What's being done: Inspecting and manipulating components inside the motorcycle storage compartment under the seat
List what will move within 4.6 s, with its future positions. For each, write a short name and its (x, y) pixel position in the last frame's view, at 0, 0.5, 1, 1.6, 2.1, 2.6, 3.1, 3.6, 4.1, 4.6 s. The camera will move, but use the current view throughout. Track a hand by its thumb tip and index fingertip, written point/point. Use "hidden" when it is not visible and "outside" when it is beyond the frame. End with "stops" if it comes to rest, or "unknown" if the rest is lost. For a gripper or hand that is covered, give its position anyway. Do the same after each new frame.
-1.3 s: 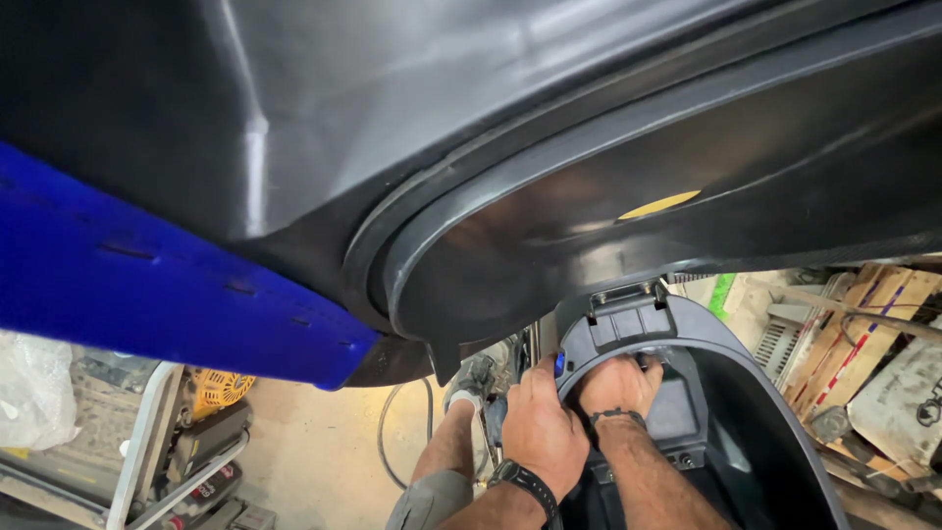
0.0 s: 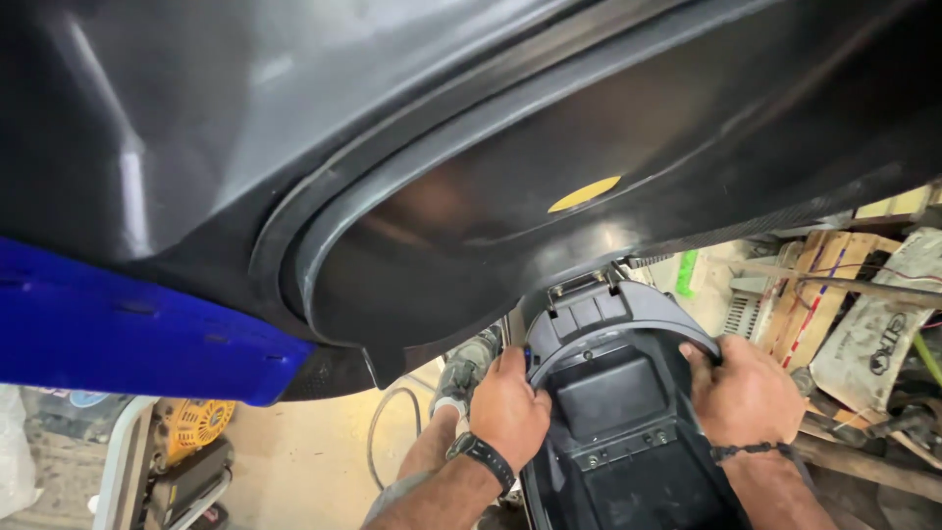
right hand: (686, 349)/(724, 375) (629, 361)/(630, 356) (614, 344)/(616, 353) (616, 346)/(614, 350) (613, 347)/(611, 345) (618, 348)/(620, 348) (568, 368)/(570, 372) (565, 362)/(560, 367) (566, 369)/(565, 368) (565, 364)/(567, 361)

